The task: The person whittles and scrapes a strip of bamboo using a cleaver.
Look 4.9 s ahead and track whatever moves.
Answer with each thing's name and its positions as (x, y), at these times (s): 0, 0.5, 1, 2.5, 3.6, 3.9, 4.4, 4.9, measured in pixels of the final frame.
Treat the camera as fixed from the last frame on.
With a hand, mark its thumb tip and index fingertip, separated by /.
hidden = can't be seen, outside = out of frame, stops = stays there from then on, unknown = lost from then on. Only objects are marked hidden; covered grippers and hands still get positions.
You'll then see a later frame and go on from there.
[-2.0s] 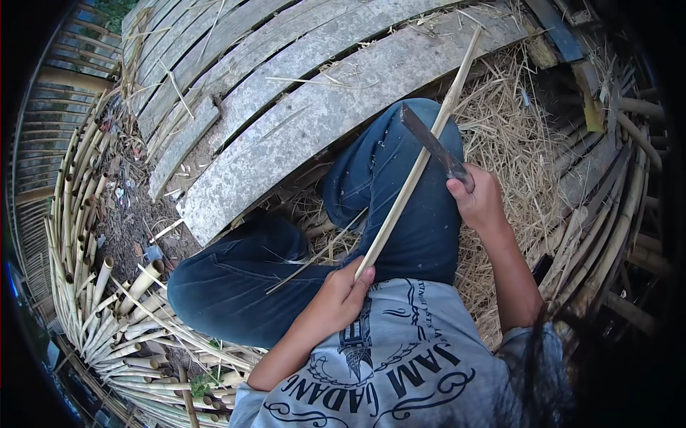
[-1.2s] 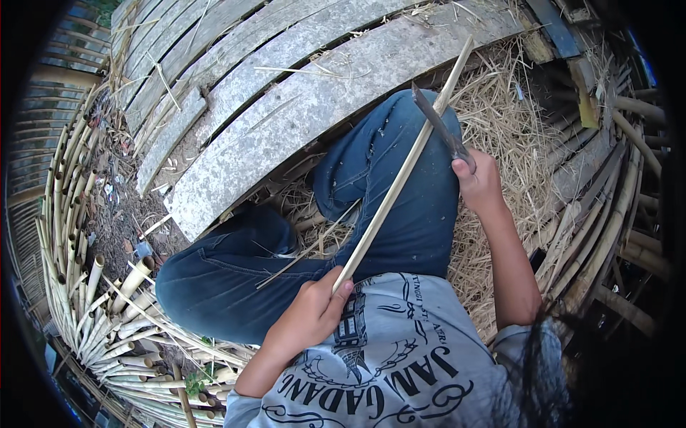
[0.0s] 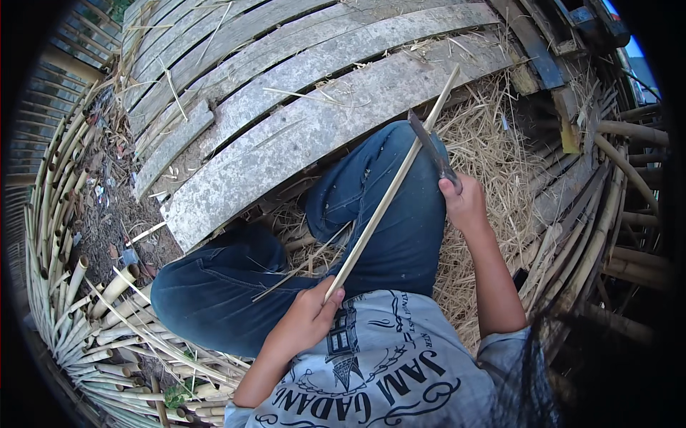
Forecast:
long flat bamboo strip: (393, 187) (408, 178) (413, 175) (411, 180) (410, 169) (409, 166) (397, 150) (395, 146)
metal-handled cleaver: (438, 162) (449, 177) (460, 161) (461, 172) (452, 180) (447, 190) (412, 214) (409, 216)
left hand: (342, 289)/(337, 296) (355, 258)/(343, 259) (352, 256)/(342, 254) (349, 255)/(342, 251) (349, 251)/(342, 245) (346, 249)/(341, 244) (337, 243)/(334, 246) (336, 239)/(331, 245)
right hand: (436, 180)/(446, 191) (441, 208)/(449, 206) (454, 179)/(457, 189) (457, 190)/(459, 208) (447, 201)/(445, 219) (439, 211)/(437, 227) (417, 233)/(410, 243) (413, 234)/(404, 244)

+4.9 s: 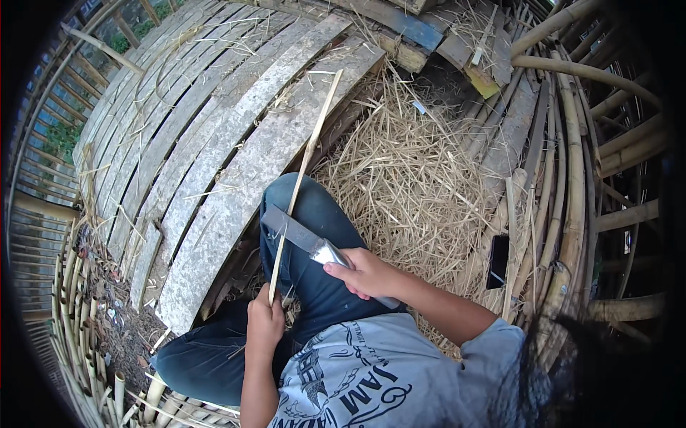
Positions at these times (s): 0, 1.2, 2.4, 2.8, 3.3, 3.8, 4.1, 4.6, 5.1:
long flat bamboo strip: (295, 195) (304, 200) (310, 198) (309, 198) (310, 203) (314, 200) stops
left hand: (276, 291)/(277, 297) (274, 293)/(272, 292) (269, 290)/(264, 288) (268, 289)/(261, 286) (265, 287)/(256, 285) (267, 286)/(260, 279) (267, 285)/(258, 280) (267, 283)/(259, 275) (271, 281)/(263, 275)
right hand: (326, 265)/(333, 275) (333, 271)/(348, 282) (335, 274)/(347, 288) (336, 298)/(346, 291) (337, 298)/(347, 293) (342, 297)/(353, 290) (341, 297)/(351, 291) (342, 298)/(349, 290) (348, 298)/(351, 288)

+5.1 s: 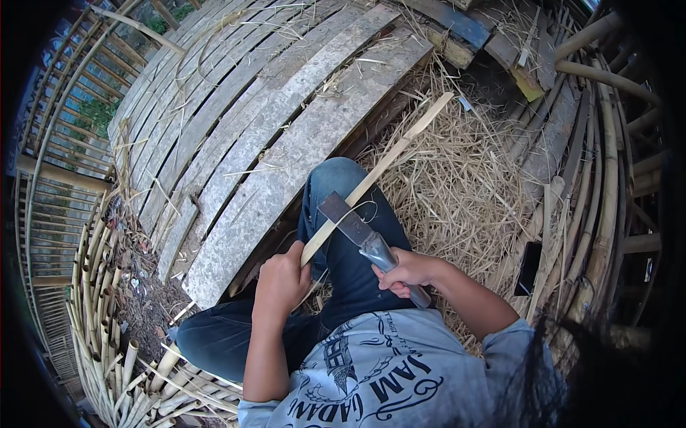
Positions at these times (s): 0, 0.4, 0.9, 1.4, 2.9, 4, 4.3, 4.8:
metal-handled cleaver: (371, 243) (373, 243) (372, 244) (368, 244) (361, 264) stops
left hand: (307, 263)/(299, 257) (310, 260)/(301, 255) (310, 259)/(303, 252) (313, 256)/(305, 249) (297, 267)/(313, 276) (304, 261)/(318, 270) (305, 259)/(320, 268) (308, 255)/(325, 265)
right hand: (381, 287)/(386, 278) (382, 288)/(388, 278) (385, 288)/(388, 279) (382, 288)/(387, 278) (378, 304)/(383, 295) stops

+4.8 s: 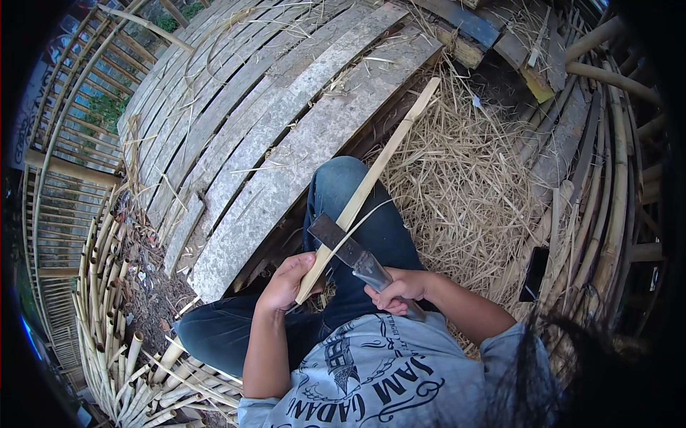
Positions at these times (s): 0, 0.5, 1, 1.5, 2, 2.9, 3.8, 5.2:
long flat bamboo strip: (366, 187) (362, 186) (364, 183) (364, 180) (362, 177) (362, 176) (364, 168) (359, 162)
metal-handled cleaver: (362, 262) (363, 265) (356, 270) (358, 266) (357, 265) (361, 265) (353, 269) (244, 338)
left hand: (310, 254)/(326, 265) (313, 250)/(328, 262) (309, 249)/(321, 262) (311, 243)/(323, 257) (315, 242)/(326, 251) (321, 235)/(334, 242) (318, 225)/(328, 233) (319, 220)/(334, 232)
right hand: (381, 310)/(382, 300) (384, 310)/(387, 300) (372, 311)/(377, 301) (374, 309)/(378, 300) (374, 311)/(378, 300) (380, 310)/(383, 299) (371, 311)/(374, 301) (263, 342)/(268, 329)

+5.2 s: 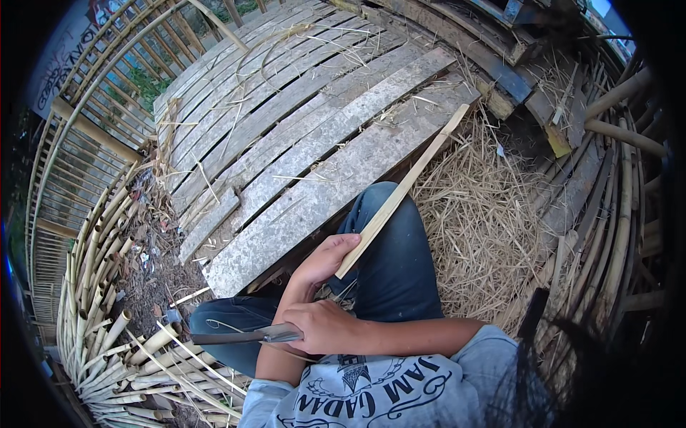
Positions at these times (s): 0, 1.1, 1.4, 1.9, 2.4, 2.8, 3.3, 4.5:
long flat bamboo strip: (402, 189) (401, 186) (384, 185) (361, 162) (324, 112) (260, 87) (303, 99) (331, 205)
metal-handled cleaver: (268, 334) (299, 340) (476, 199) (422, 159) (436, 157) (419, 150) (340, 154) (569, 152)
left hand: (358, 235)/(368, 248) (363, 242)/(369, 255) (353, 240)/(355, 264) (334, 278)/(335, 270) (294, 284)/(315, 237) (296, 264)/(287, 214) (339, 295)/(336, 240) (325, 228)/(316, 228)
right hand: (286, 341)/(294, 328) (312, 347)/(315, 340) (459, 234)/(465, 219) (416, 192)/(429, 164) (419, 179)/(417, 150) (375, 188)/(389, 193) (306, 209)/(326, 198) (525, 167)/(531, 155)

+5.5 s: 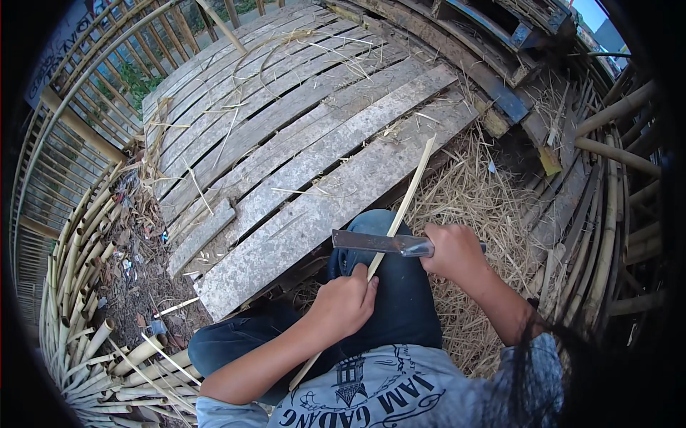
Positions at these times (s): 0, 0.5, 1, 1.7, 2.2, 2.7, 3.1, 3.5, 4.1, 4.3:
long flat bamboo strip: (372, 267) (374, 270) (371, 274) (369, 274) (371, 269) (374, 271) (379, 280) (386, 264) (381, 273) (398, 281)
metal-handled cleaver: (405, 245) (410, 252) (423, 229) (435, 205) (426, 231) (436, 192) (474, 173) (458, 183) (454, 182) (476, 183)
left hand: (375, 280)/(360, 282) (373, 284)/(359, 287) (373, 281)/(359, 285) (373, 281)/(361, 286) (372, 287)/(360, 291) (372, 288)/(359, 292) (376, 296)/(365, 300) (377, 291)/(363, 294) outside unknown
right hand: (424, 250)/(432, 243) (433, 248)/(441, 244) (441, 229)/(447, 221) (454, 217)/(460, 209) (449, 218)/(456, 208) (458, 202)/(463, 195) (480, 194)/(487, 194) (423, 204)/(436, 212) (424, 197)/(434, 201) (440, 198)/(447, 204)

